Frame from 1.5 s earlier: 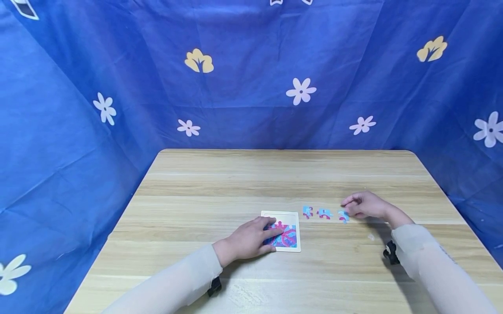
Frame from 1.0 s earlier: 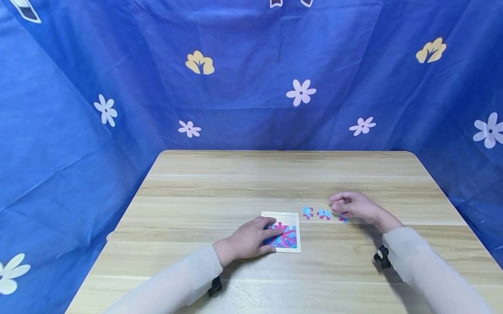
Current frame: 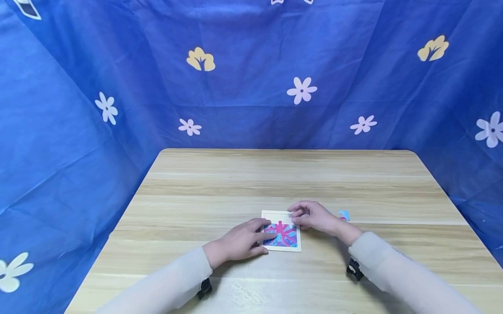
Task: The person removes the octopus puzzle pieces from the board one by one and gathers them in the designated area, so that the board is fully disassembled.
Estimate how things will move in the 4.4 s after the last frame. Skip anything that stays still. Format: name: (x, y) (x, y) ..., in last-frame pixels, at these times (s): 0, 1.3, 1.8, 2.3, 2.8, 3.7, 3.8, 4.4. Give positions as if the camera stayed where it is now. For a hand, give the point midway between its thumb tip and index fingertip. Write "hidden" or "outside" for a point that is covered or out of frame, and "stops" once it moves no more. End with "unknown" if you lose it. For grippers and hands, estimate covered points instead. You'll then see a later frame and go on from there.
blue puzzle piece with pink tentacle: (270, 229) (268, 227) (268, 227) (268, 227) (268, 227) (268, 220) (269, 218) (282, 218)
right hand: (277, 217) (259, 227) (258, 229) (258, 229) (259, 227) (258, 219) (259, 217) (273, 215)

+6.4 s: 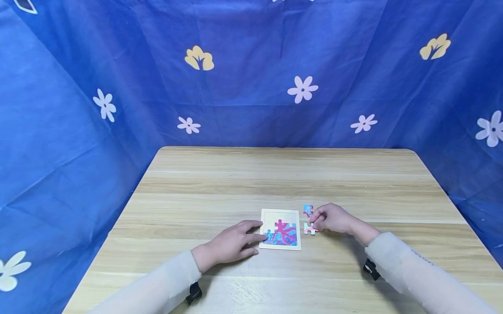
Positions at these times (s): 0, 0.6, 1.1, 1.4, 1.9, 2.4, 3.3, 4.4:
mostly pink octopus puzzle piece: (281, 227) (281, 227) (281, 227) (281, 227) (281, 227) (282, 228) (283, 228) (296, 224)
left hand: (249, 246) (252, 250) (252, 249) (256, 250) stops
right hand: (300, 227) (300, 228) (287, 225) (279, 225) (272, 226) (270, 227) (271, 226) (285, 222)

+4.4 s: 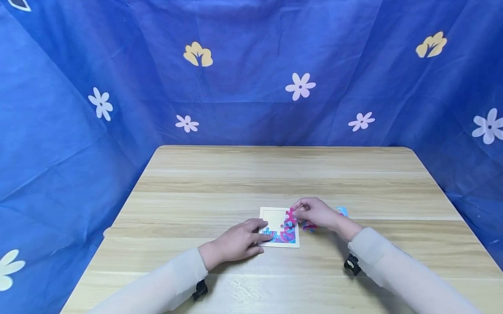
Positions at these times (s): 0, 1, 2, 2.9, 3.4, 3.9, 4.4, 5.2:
mostly pink octopus puzzle piece: (291, 217) (317, 220) (324, 229) stops
right hand: (279, 214) (304, 218) (313, 226) (307, 222) (288, 220) (278, 220) (276, 222) (272, 225)

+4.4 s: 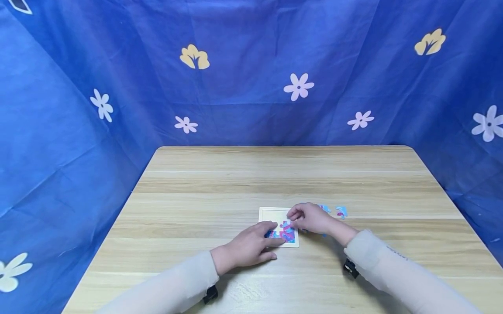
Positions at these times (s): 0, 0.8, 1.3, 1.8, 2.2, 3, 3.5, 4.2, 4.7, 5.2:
blue puzzle piece with pink stripe: (288, 226) (287, 226) (288, 222) (299, 220) (309, 219) (330, 225) (340, 231) (344, 230) stops
right hand: (276, 222) (273, 226) (275, 220) (286, 217) (297, 217) (317, 224) (326, 230) (331, 228) (332, 227) (328, 226)

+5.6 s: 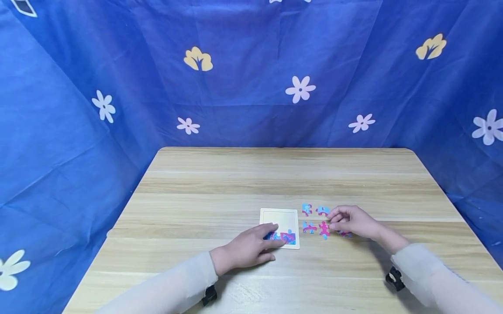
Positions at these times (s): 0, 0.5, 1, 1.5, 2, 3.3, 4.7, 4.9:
blue and purple corner puzzle piece: hidden (267, 236) (267, 236) (267, 236) (267, 236) (268, 236) (294, 230) (299, 233)
left hand: (267, 252) (257, 253) (247, 252) (243, 252) unknown
right hand: (317, 224) (297, 223) (276, 223) (261, 227) (256, 233) (257, 232) (283, 224) (288, 227)

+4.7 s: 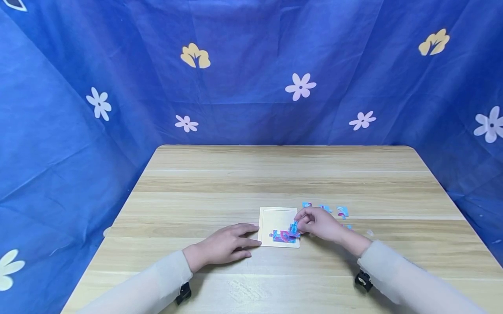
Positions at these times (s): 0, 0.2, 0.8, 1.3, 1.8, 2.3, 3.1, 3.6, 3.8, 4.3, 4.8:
blue and purple corner puzzle piece: (295, 230) (299, 233) (309, 244) (310, 245) (310, 250) stops
right hand: (284, 224) (289, 227) (297, 238) (298, 241) (291, 239) (277, 236) (265, 238) (265, 240) (266, 241) (266, 237) (274, 233)

